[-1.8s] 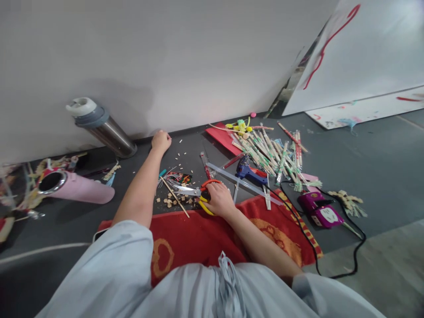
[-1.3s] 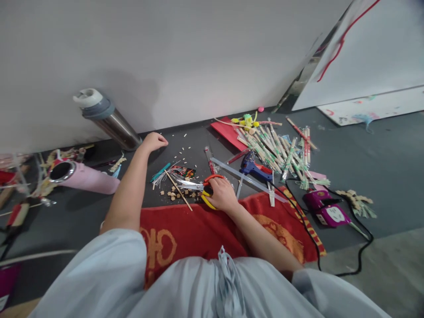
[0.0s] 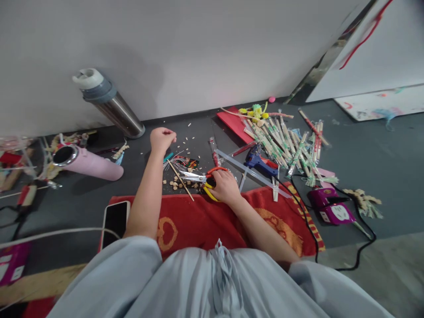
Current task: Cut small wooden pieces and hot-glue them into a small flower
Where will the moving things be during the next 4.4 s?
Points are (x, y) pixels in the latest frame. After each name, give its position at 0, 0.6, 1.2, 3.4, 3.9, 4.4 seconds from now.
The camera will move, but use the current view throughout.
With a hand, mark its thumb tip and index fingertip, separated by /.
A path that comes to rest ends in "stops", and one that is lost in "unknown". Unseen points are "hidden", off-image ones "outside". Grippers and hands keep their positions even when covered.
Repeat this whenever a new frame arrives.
small wooden piece: hidden (169, 140) hidden hidden hidden (176, 156)
left hand: (173, 135)/(175, 135) (171, 142)/(165, 137) (170, 149)/(168, 142) (170, 117)/(167, 119) unknown

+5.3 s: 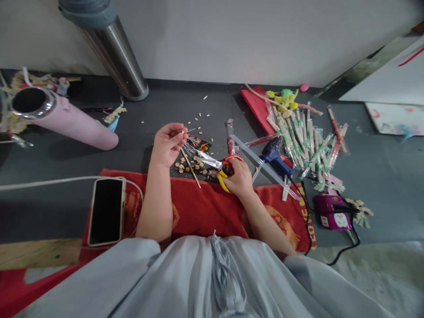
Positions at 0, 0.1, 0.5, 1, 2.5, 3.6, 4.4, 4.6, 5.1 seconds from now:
red and yellow handled scissors: (219, 165) (219, 165) (218, 166) (217, 166) (246, 135) hidden (242, 121) stops
small wooden piece: (184, 133) (184, 134) (176, 126) (175, 126) hidden hidden hidden hidden hidden
left hand: (186, 130)/(181, 127) (186, 131)/(181, 128) (176, 129)/(175, 124) (172, 130)/(174, 127) (180, 135)/(181, 136) (180, 135)/(182, 136) (181, 134)/(183, 134) (182, 134)/(183, 134) (187, 134)/(187, 134)
right hand: (215, 171)/(224, 167) (215, 171)/(224, 166) (215, 172)/(223, 165) (215, 173)/(222, 165) (249, 141)/(255, 140) unknown

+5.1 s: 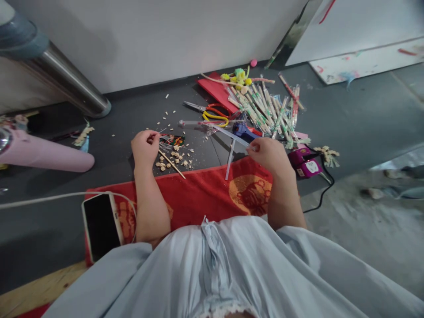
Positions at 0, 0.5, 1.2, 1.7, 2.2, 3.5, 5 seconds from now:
blue hot glue gun: (240, 130) (240, 130) (240, 130) (240, 130) (240, 130) (255, 132) (236, 127)
long translucent spare glue stick: (240, 140) (254, 141) (280, 117) (250, 109) (249, 109) hidden hidden
left hand: (157, 136)/(158, 136) (166, 134)/(167, 135) (221, 151)/(224, 152) (220, 151)/(222, 152) (218, 150)/(222, 151) (215, 147)/(217, 139) (232, 150)/(229, 153)
right hand: (250, 150)/(251, 151) (274, 156)/(277, 159) (270, 136)/(269, 137) (260, 118)/(259, 116) (259, 120)/(259, 118) (264, 145)/(265, 135) (240, 140)/(246, 134)

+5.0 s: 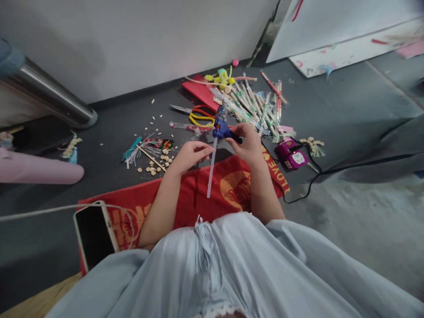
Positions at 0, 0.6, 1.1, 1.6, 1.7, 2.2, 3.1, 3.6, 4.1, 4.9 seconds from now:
blue hot glue gun: (221, 127) (210, 129) (208, 126) (206, 118) (206, 118) (203, 125) (198, 132) stops
left hand: (216, 149)/(215, 153) (212, 151)/(208, 152) (212, 148)/(208, 150) (194, 141)/(190, 147) (185, 141)/(180, 147) (163, 149)/(160, 146) (152, 154)/(155, 150) (168, 152)/(169, 152) (176, 147)/(176, 149) (175, 148)/(175, 149)
right hand: (224, 139)/(231, 133) (211, 141)/(214, 128) (206, 139)/(206, 129) (203, 126)/(204, 135) (204, 124)/(205, 135) (204, 126)/(201, 141) (197, 134)/(198, 147) (196, 135)/(199, 146) (195, 138)/(200, 147) (198, 134)/(200, 145)

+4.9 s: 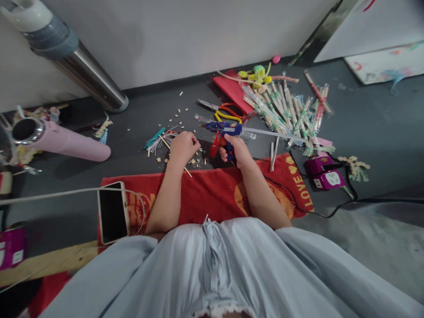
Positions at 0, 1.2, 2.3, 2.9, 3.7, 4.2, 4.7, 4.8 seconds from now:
blue hot glue gun: (225, 129) (228, 126) (248, 117) (243, 116) (294, 103) (285, 103) stops
left hand: (196, 143)/(196, 144) (214, 150)/(217, 149) (218, 155)/(219, 155) (219, 157)/(221, 157) (216, 154)/(216, 151) (211, 148)/(210, 144) (207, 145)/(206, 143) (206, 143)/(204, 141)
right hand: (224, 133)/(224, 145) (224, 132)/(223, 143) (239, 130)/(235, 130) (235, 129)/(232, 132) (276, 114)/(275, 114) (270, 113)/(271, 113) (269, 112)/(269, 114) (267, 112)/(267, 114)

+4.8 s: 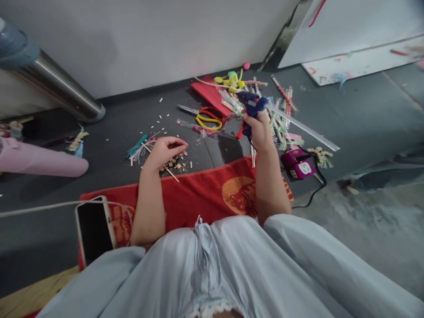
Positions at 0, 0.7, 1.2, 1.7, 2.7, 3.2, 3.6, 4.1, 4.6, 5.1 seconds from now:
blue hot glue gun: (254, 104) (211, 119) (201, 131) (200, 134) (197, 137) stops
small wooden piece: hidden (161, 130) (162, 131) (163, 132) (163, 134) (165, 136) (165, 138) stops
left hand: (188, 148)/(187, 146) (162, 128)/(159, 127) (163, 130)/(160, 127) (163, 131)/(159, 129) (164, 133)/(161, 133) (165, 136)/(163, 134) (167, 137)/(164, 135) stops
right hand: (242, 115)/(242, 116) (206, 131)/(205, 132) (197, 143)/(194, 144) (197, 143)/(192, 148) (192, 148)/(191, 150) (190, 148)/(189, 153) (191, 149)/(191, 155) stops

